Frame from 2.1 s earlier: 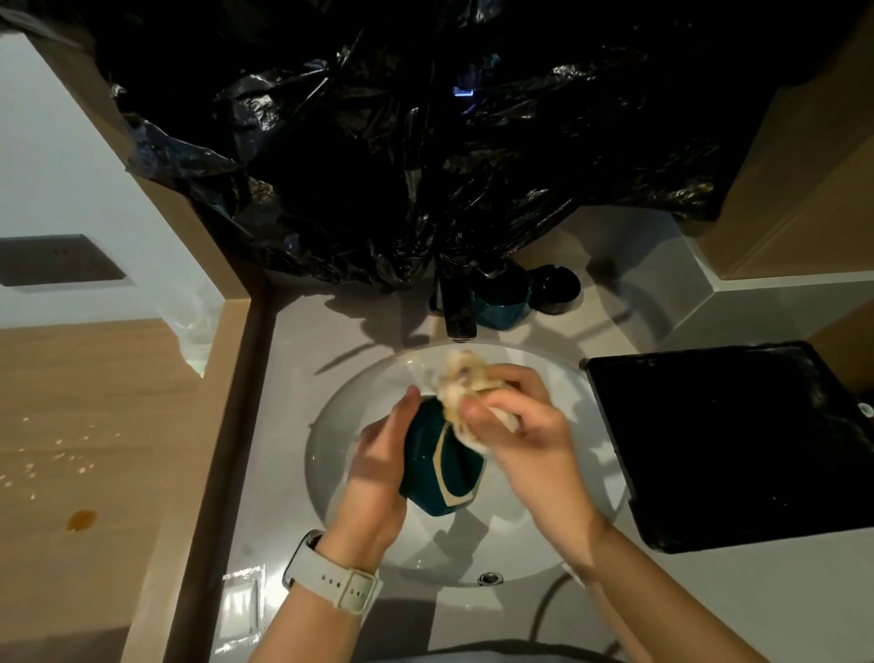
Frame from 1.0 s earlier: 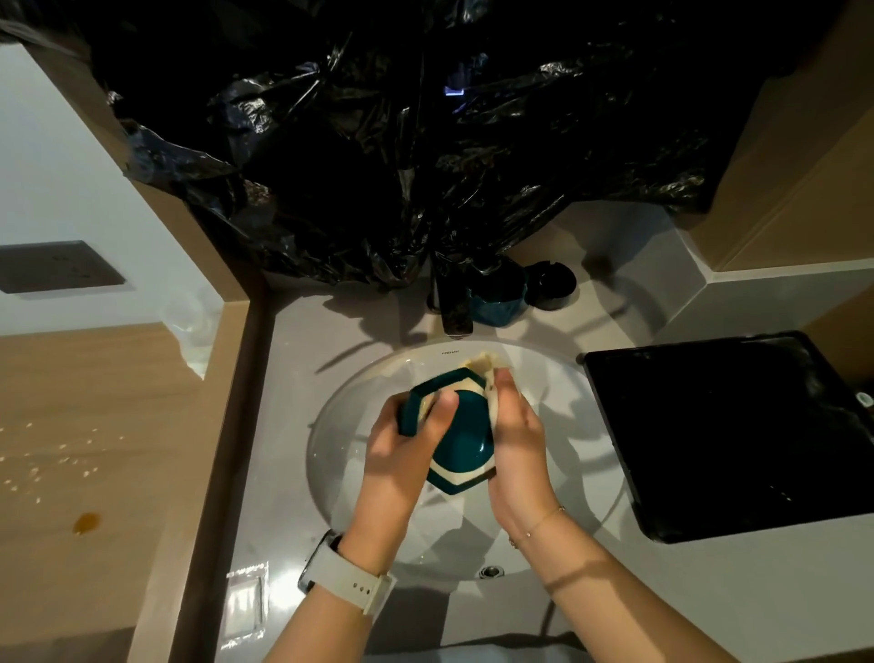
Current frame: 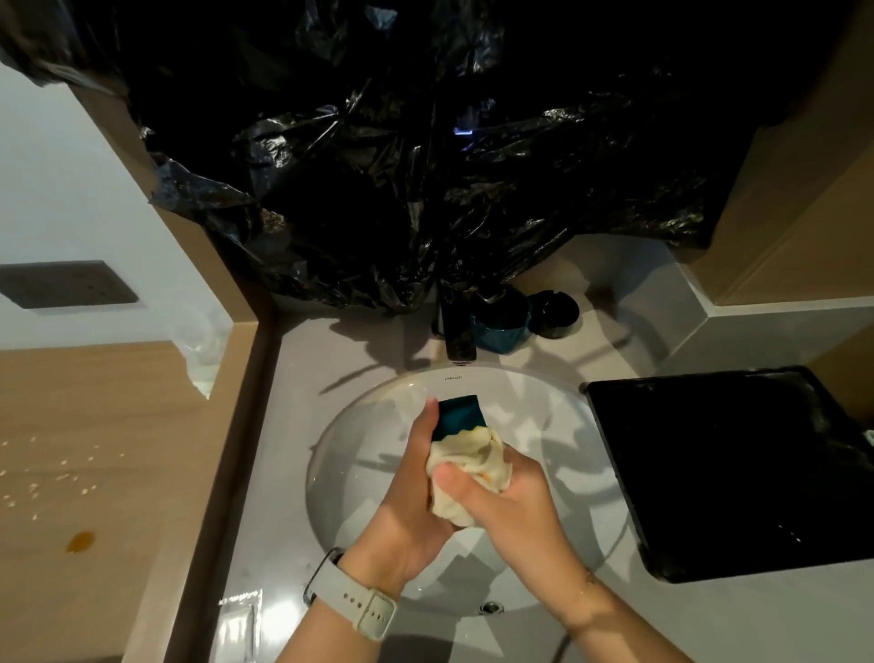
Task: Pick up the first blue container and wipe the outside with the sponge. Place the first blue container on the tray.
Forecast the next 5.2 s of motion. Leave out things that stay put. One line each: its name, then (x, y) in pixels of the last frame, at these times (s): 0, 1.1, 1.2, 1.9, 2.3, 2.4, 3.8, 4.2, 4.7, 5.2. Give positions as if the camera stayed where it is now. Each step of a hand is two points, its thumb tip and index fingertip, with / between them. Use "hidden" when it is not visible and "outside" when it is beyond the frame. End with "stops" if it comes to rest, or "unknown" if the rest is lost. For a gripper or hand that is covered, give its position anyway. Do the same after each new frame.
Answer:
teal hexagonal ceramic container: (457, 427) (457, 434) (463, 441) (477, 452) (503, 465) (514, 461) (651, 413) (665, 411) stops
cream spotted cleaning cloth: (467, 469) (467, 480) (473, 493) (479, 504) (489, 476) (495, 476) (797, 436) (791, 436) (806, 409) (693, 362)
left hand: (437, 403)/(497, 443) (448, 391)/(497, 437) (454, 398)/(503, 438) (474, 421)/(518, 469) (480, 412)/(516, 460) (486, 411)/(525, 463) (625, 391)/(608, 383) (630, 382)/(612, 371) (625, 380)/(588, 357) (510, 326)/(495, 337)
right hand: (430, 470)/(441, 451) (444, 494)/(443, 479) (445, 517)/(452, 497) (453, 544)/(467, 510) (463, 502)/(464, 488) (479, 515)/(479, 501) (843, 403)/(777, 392) (822, 408)/(768, 403) (839, 380)/(784, 371) (705, 324)/(670, 339)

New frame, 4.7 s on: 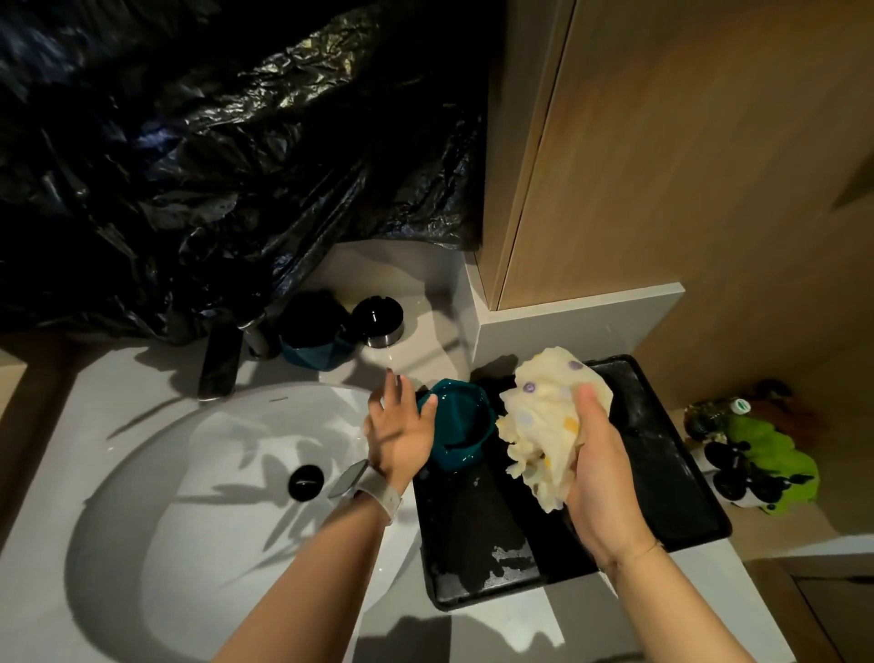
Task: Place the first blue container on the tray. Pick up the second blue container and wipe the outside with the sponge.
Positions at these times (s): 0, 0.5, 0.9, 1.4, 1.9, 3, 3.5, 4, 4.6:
teal hexagonal ceramic container: (317, 331) (317, 331) (313, 348) (286, 439) (236, 448) (221, 529) (206, 506) (230, 533) (239, 550)
cream spotted cleaning cloth: (549, 424) (437, 382) (396, 399) (376, 446) (311, 519) (211, 467) (220, 457) (235, 481) (252, 498)
left hand: (429, 392)/(402, 368) (303, 346)/(304, 355) (311, 362)/(318, 363) (280, 459)/(260, 430) (214, 488)/(220, 429) (191, 460)/(222, 490) (183, 454)/(180, 509) (199, 479)/(214, 518) (215, 499)/(224, 533)
right hand: (577, 390)/(534, 383) (447, 340)/(418, 358) (406, 361)/(381, 374) (389, 406)/(364, 410) (303, 471)/(303, 496) (205, 498)/(177, 480) (214, 506)/(231, 527) (248, 565)/(208, 520) (240, 601)/(209, 541)

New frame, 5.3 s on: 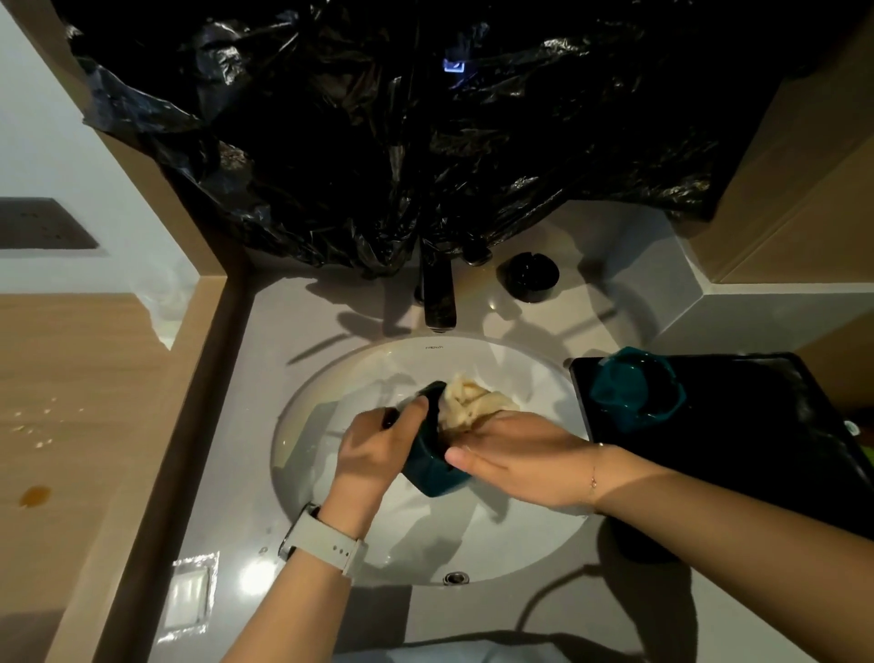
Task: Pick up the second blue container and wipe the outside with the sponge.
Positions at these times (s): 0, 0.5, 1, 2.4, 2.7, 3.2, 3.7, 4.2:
teal hexagonal ceramic container: (437, 444) (428, 446) (442, 443) (462, 460) (455, 466) (467, 458) (480, 460) (468, 474)
cream spotted cleaning cloth: (470, 406) (446, 433) (485, 376) (484, 453) (471, 446) (478, 458) (497, 452) (479, 471)
left hand: (433, 393)/(423, 437) (419, 394)/(415, 434) (408, 396)/(417, 417) (460, 420)/(447, 447) (462, 408)/(457, 403) (460, 411)/(450, 396) (493, 420)/(461, 404) (463, 420)/(454, 416)
right hand: (448, 446)/(469, 470) (420, 415)/(391, 430) (535, 328)/(511, 344) (472, 436)/(472, 448) (464, 407)/(475, 413) (476, 428)/(478, 446) (499, 427)/(493, 434) (487, 460)/(479, 477)

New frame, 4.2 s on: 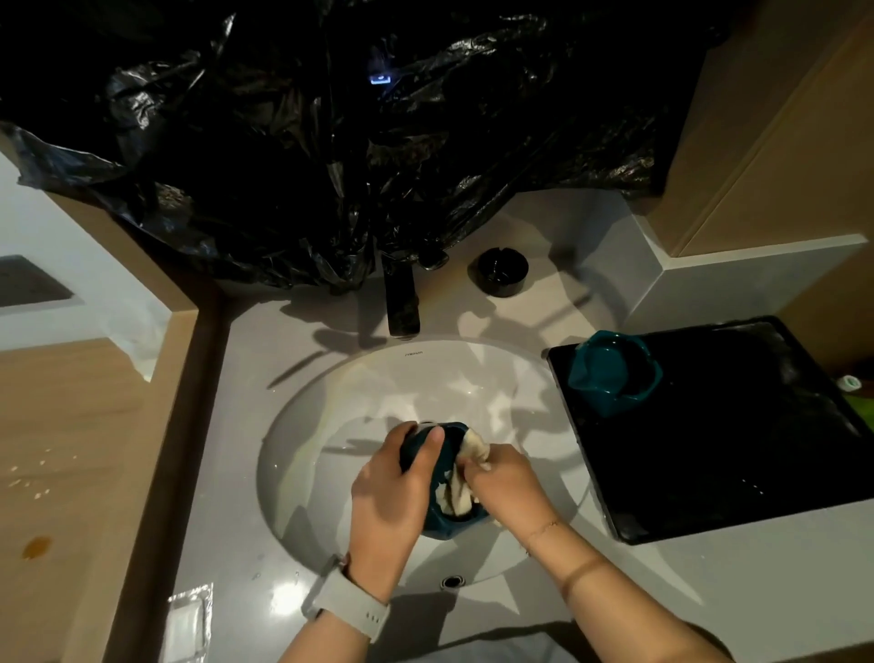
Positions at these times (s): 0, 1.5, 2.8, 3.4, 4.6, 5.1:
teal hexagonal ceramic container: (445, 478) (439, 472) (428, 456) (419, 438) (441, 437) (431, 419)
cream spotted cleaning cloth: (463, 473) (459, 444) (445, 433) (434, 435) (461, 428) (459, 412)
left hand: (433, 425)/(428, 422) (446, 405)/(445, 410) (424, 408)/(420, 400) (412, 393)/(395, 387) (434, 398)/(417, 376) (438, 399)/(399, 385)
right hand: (469, 461)/(464, 479) (466, 432)/(450, 442) (439, 406)/(452, 429) (427, 405)/(455, 438) (451, 413)/(458, 435) (461, 399)/(459, 421)

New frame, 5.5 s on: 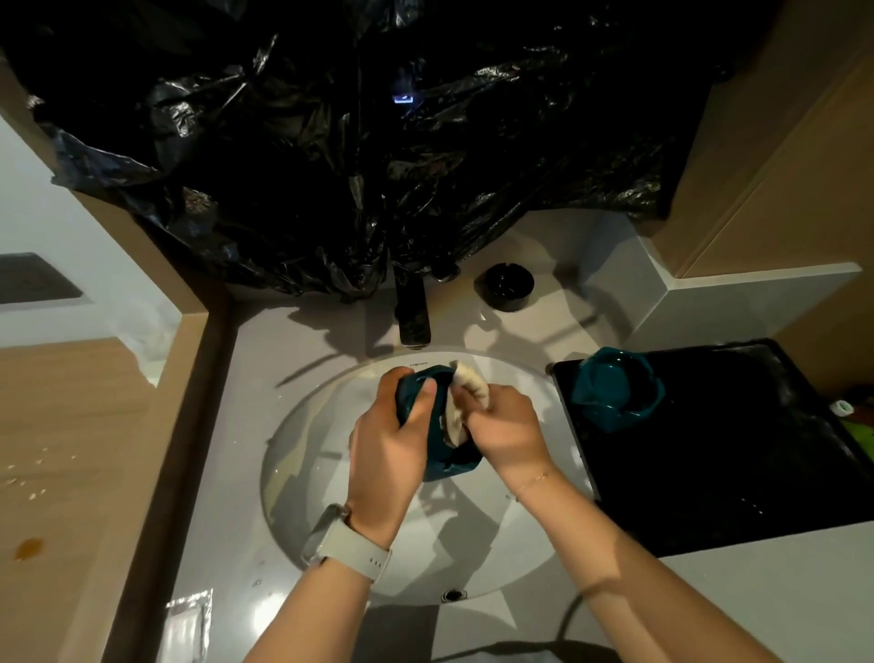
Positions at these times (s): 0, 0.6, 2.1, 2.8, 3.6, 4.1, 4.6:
teal hexagonal ceramic container: (441, 422) (429, 418) (424, 429) (458, 437) (452, 435) (429, 437) (417, 430)
cream spotted cleaning cloth: (463, 401) (451, 435) (450, 454) (480, 386) (441, 433) (457, 420) (436, 450)
left hand: (428, 380)/(425, 379) (427, 390)/(397, 375) (425, 420)/(400, 392) (468, 440)/(435, 450) (414, 412)/(437, 416) (387, 395)/(423, 408) (369, 393)/(401, 397)
right hand: (456, 383)/(461, 415) (437, 433)/(425, 440) (445, 452)/(428, 451) (482, 382)/(466, 393) (435, 462)/(427, 441) (447, 432)/(428, 434) (434, 454)/(421, 449)

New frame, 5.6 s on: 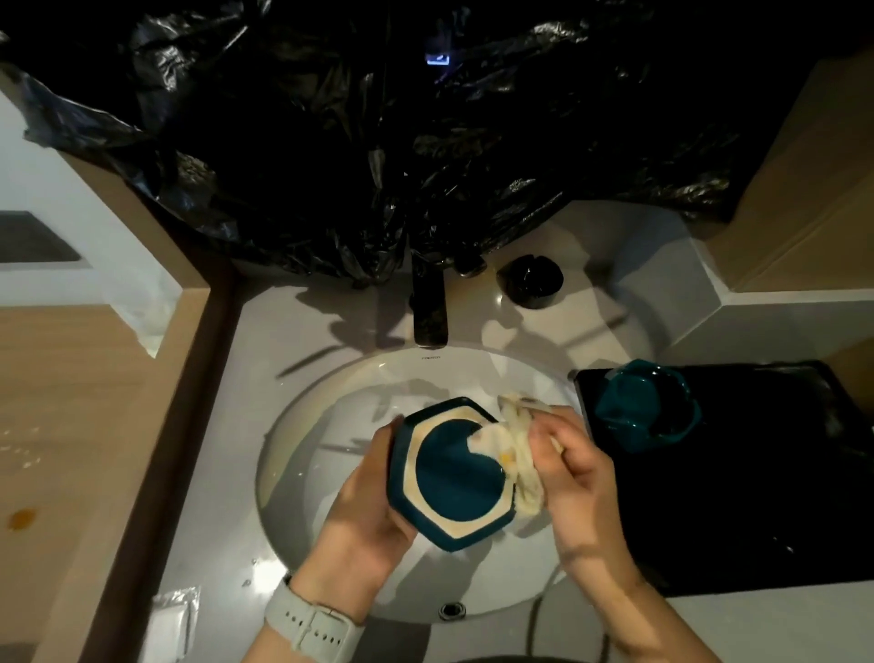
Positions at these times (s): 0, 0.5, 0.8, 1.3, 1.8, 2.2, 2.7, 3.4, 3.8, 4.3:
teal hexagonal ceramic container: (453, 473) (438, 471) (438, 445) (445, 437) (441, 429) (444, 434) (424, 431) (434, 474) (430, 458) (442, 433)
cream spotted cleaning cloth: (513, 450) (468, 438) (475, 418) (491, 440) (506, 454) (486, 480) (447, 456) (462, 423) (487, 481) (515, 487)
left hand: (409, 418)/(439, 428) (381, 432)/(426, 429) (387, 419)/(421, 410) (395, 418)/(427, 407) (396, 414)/(434, 395) (389, 421)/(443, 413) (398, 403)/(440, 420) (397, 393)/(428, 452) (372, 424)/(408, 421) (423, 383)/(412, 446)
right hand: (521, 431)/(500, 422) (481, 423)/(463, 406) (489, 394)/(465, 380) (504, 422)/(485, 395) (497, 439)/(497, 430) (466, 492)/(470, 456) (430, 467)/(420, 437) (453, 392)/(451, 416) (496, 418)/(473, 452) (509, 385)/(477, 449)

